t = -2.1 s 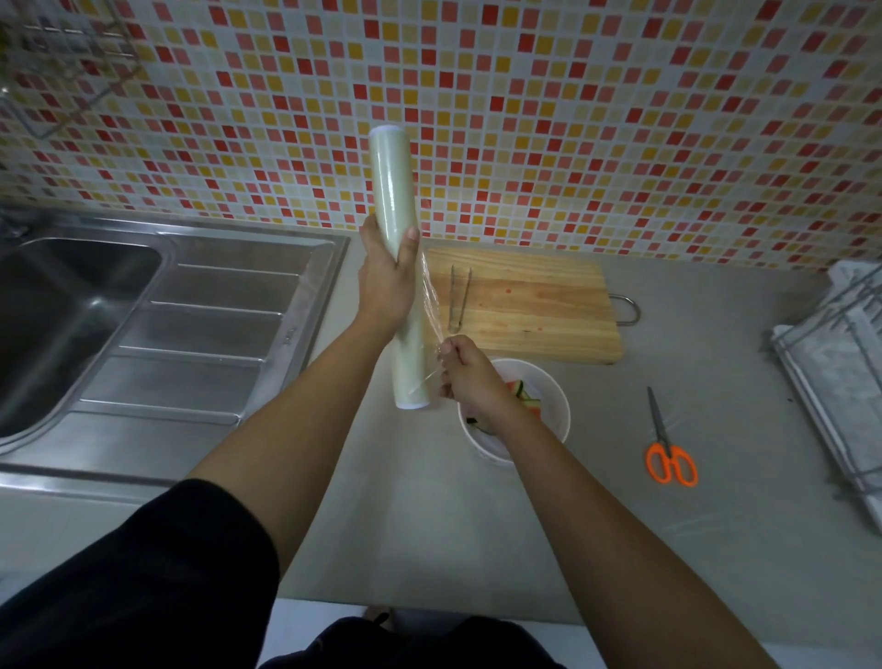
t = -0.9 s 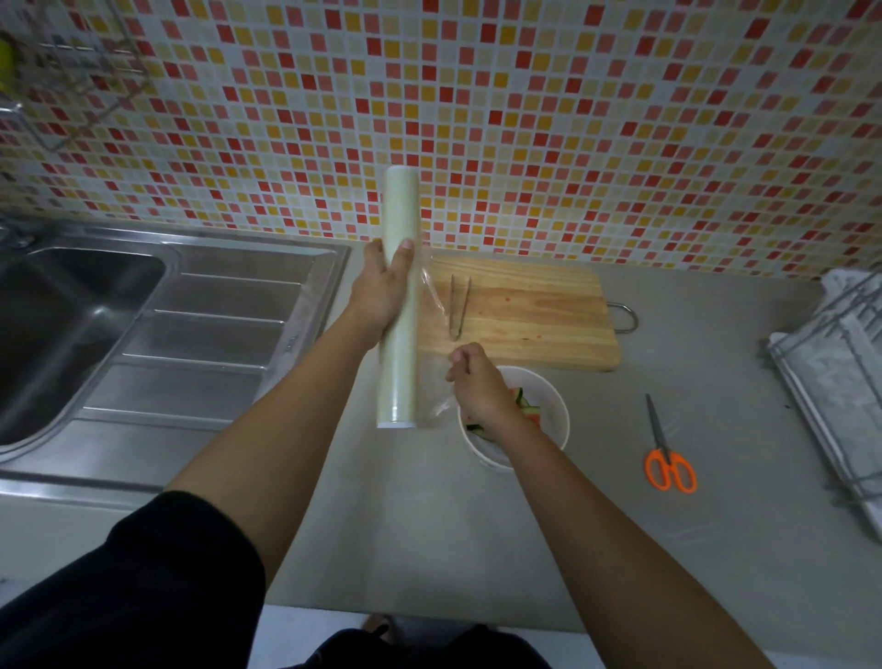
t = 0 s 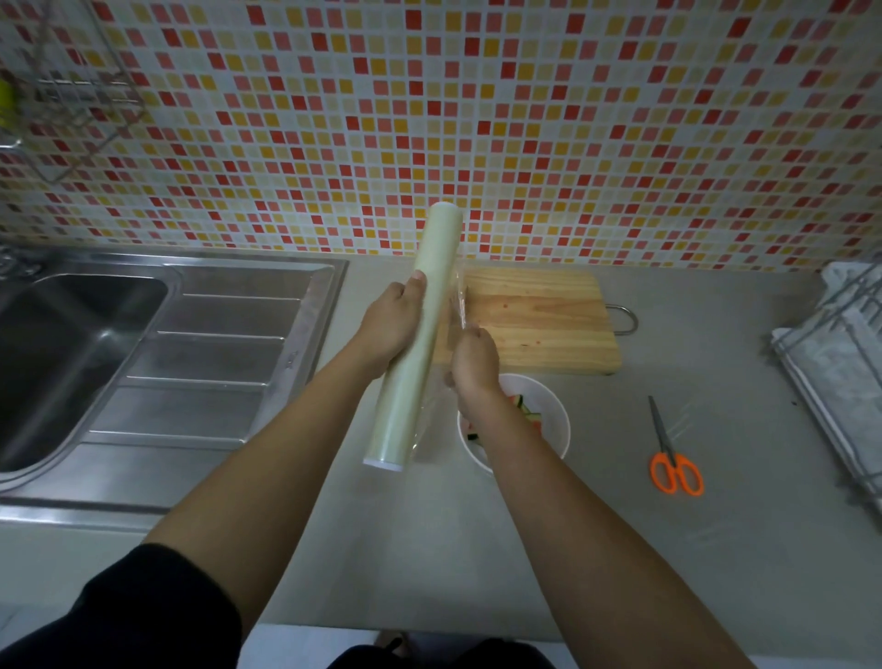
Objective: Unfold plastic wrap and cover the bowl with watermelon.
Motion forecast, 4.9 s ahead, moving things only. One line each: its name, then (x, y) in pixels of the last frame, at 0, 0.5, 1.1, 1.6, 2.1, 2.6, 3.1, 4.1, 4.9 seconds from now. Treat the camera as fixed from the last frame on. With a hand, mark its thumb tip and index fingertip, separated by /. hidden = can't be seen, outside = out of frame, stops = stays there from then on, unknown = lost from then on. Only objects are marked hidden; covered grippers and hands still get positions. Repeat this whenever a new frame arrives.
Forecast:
roll of plastic wrap: (416, 335) (505, 381) (519, 412) (494, 417) (461, 418) (436, 411) (422, 420) (425, 414) (418, 409)
left hand: (419, 271)/(420, 297) (550, 338)/(495, 329) (557, 375)/(510, 367) (528, 368)/(479, 365) (467, 350)/(449, 362) (460, 364)/(448, 372) (454, 373)/(417, 379) (453, 361)/(420, 366) (429, 362)/(415, 375)
right hand: (474, 317)/(447, 329) (574, 357)/(550, 351) (599, 398)/(586, 398) (585, 400)/(575, 401) (582, 402)/(573, 411) (580, 399)/(573, 410) (581, 401)/(575, 409) (579, 377)/(578, 387) (572, 381)/(553, 389)

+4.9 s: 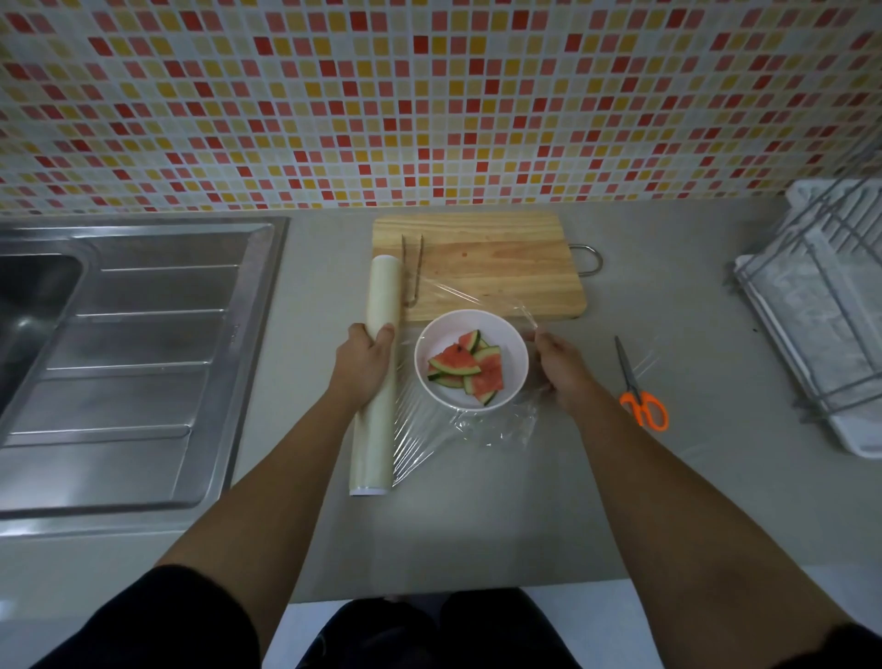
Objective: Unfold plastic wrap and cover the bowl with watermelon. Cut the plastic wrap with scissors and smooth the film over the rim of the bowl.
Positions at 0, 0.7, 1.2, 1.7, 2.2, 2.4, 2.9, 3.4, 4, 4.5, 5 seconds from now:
orange-handled scissors: (637, 393) (637, 393) (634, 391) (594, 378) (466, 469) (439, 509) (423, 550) (411, 502) stops
right hand: (536, 330)/(518, 339) (584, 343)/(579, 340) (631, 406)/(648, 399) (576, 404)/(595, 378) (453, 481)/(457, 484) (417, 530)/(432, 526) (401, 569)/(420, 568) (392, 518)/(407, 525) (387, 518)/(394, 517) (387, 508)/(398, 514) (388, 514)/(407, 519)

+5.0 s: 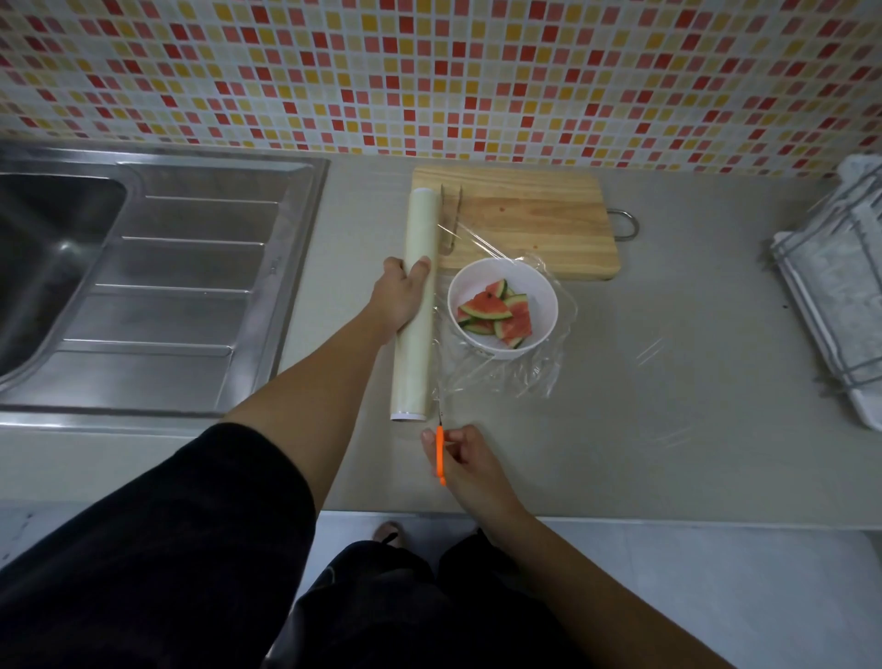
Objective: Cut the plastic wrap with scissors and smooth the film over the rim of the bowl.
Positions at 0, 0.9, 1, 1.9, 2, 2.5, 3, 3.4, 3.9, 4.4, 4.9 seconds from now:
roll of plastic wrap: (416, 303) (415, 297) (415, 298) (414, 304) (414, 301) (414, 306) (410, 306) (406, 303) (403, 298) (399, 305) (396, 306)
orange-handled scissors: (440, 426) (436, 412) (437, 405) (435, 375) (436, 373) (434, 357) (431, 349) (427, 342) (425, 339) (421, 328) (422, 317)
right hand: (422, 434)/(436, 446) (417, 421)/(433, 430) (419, 418)/(437, 427) (415, 380)/(426, 391) (415, 379)/(427, 388) (417, 357)/(425, 375) (414, 349)/(420, 366) (420, 350)/(412, 354) (410, 349)/(411, 347) (403, 330)/(406, 344) (407, 322)/(404, 325)

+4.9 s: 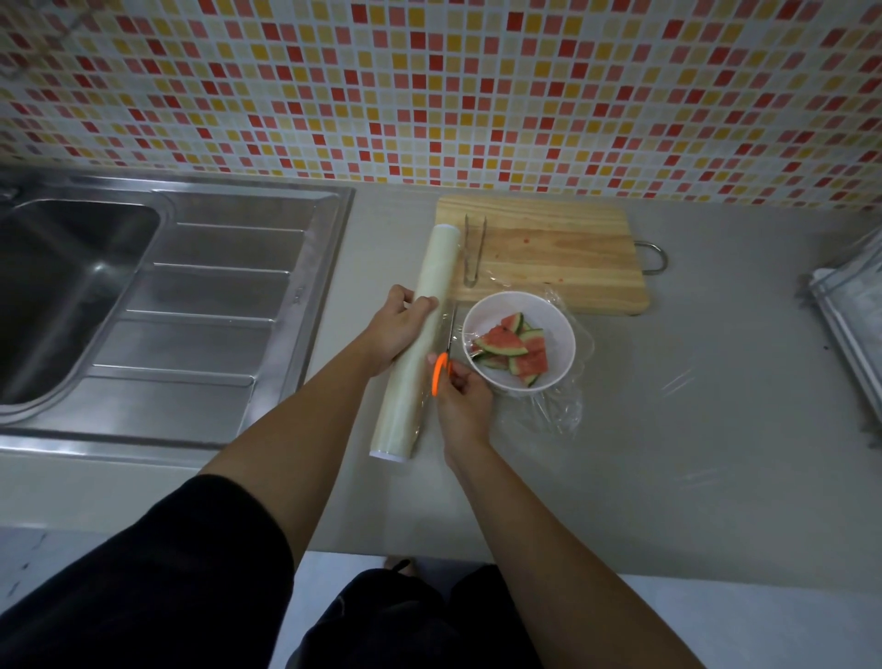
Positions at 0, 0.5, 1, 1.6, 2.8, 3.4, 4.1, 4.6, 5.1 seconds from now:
roll of plastic wrap: (419, 341) (409, 349) (404, 352) (396, 360) (369, 370) (353, 385) (349, 351) stops
orange-handled scissors: (445, 355) (444, 341) (443, 334) (442, 328) (440, 315) (437, 318) (416, 331) (407, 361) (394, 363)
left hand: (433, 295)/(417, 306) (425, 304)/(413, 314) (422, 307)/(410, 319) (417, 317)/(404, 326) (390, 332)/(384, 337) (371, 349)/(373, 349) (366, 312)/(341, 314) (373, 319)/(341, 314) (355, 317)/(335, 311)
right hand: (430, 359)/(427, 362) (427, 343)/(426, 355) (427, 333)/(429, 346) (427, 324)/(422, 336) (423, 314)/(423, 325) (422, 318)/(422, 330) (409, 340)/(419, 344) (406, 370)/(416, 368) (395, 369)/(401, 366)

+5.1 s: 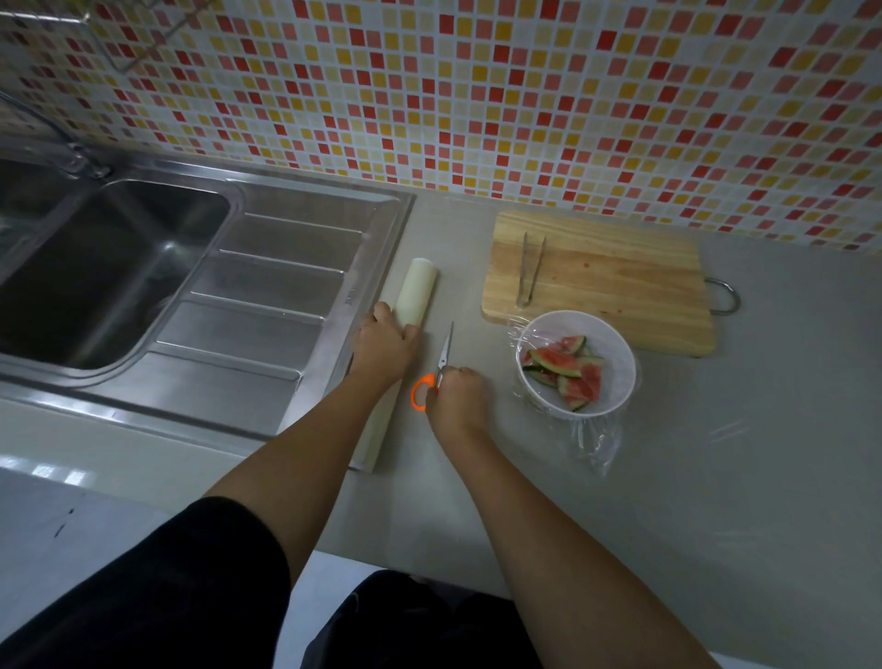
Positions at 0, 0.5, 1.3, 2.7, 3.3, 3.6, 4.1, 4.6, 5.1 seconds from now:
white bowl of watermelon slices: (576, 364) (576, 364) (580, 363) (577, 372) (577, 382) stops
sheet of clear plastic film: (573, 382) (573, 382) (586, 373) (582, 383) (581, 394) stops
left hand: (405, 326)/(386, 317) (490, 295)/(475, 312) (507, 315)/(506, 336) (529, 325)/(532, 334) (523, 328)/(527, 357) (521, 332)/(529, 364) (517, 330)/(518, 354) (528, 330)/(529, 351) (529, 328)/(525, 349)
right hand: (439, 383)/(444, 381) (618, 311)/(616, 310) (632, 326)/(617, 340) (595, 307)/(578, 350) (607, 342)/(601, 356) (603, 330)/(587, 355) (624, 342)/(614, 357) (608, 331)/(600, 346) (615, 323)/(602, 348)

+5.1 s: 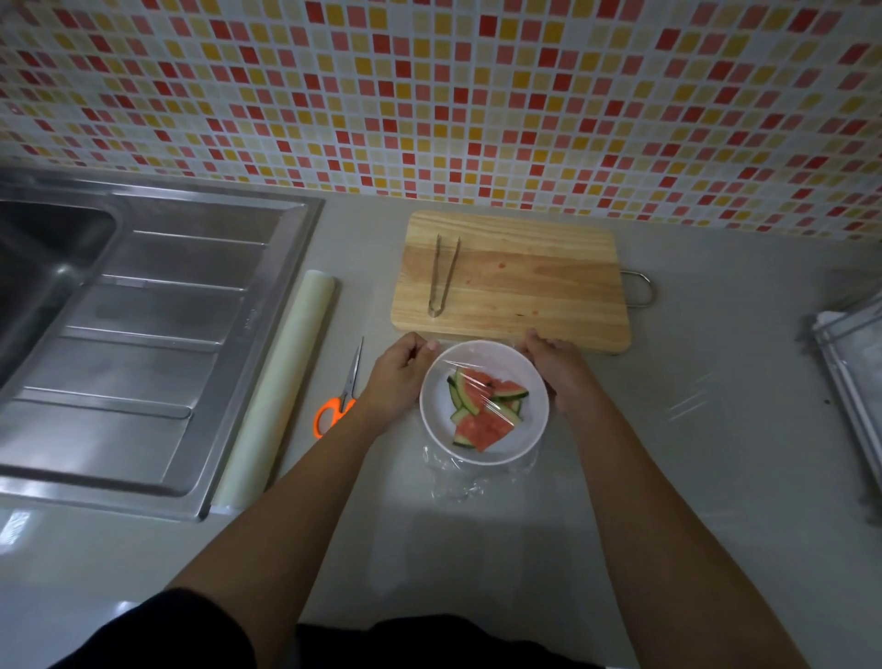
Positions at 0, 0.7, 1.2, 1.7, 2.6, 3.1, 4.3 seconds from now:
right hand: (525, 327)/(512, 355) (532, 324)/(504, 342) (527, 356)/(514, 368) (526, 371)/(530, 344) (531, 402)/(519, 417) (533, 434)/(527, 407) (480, 486)/(507, 380)

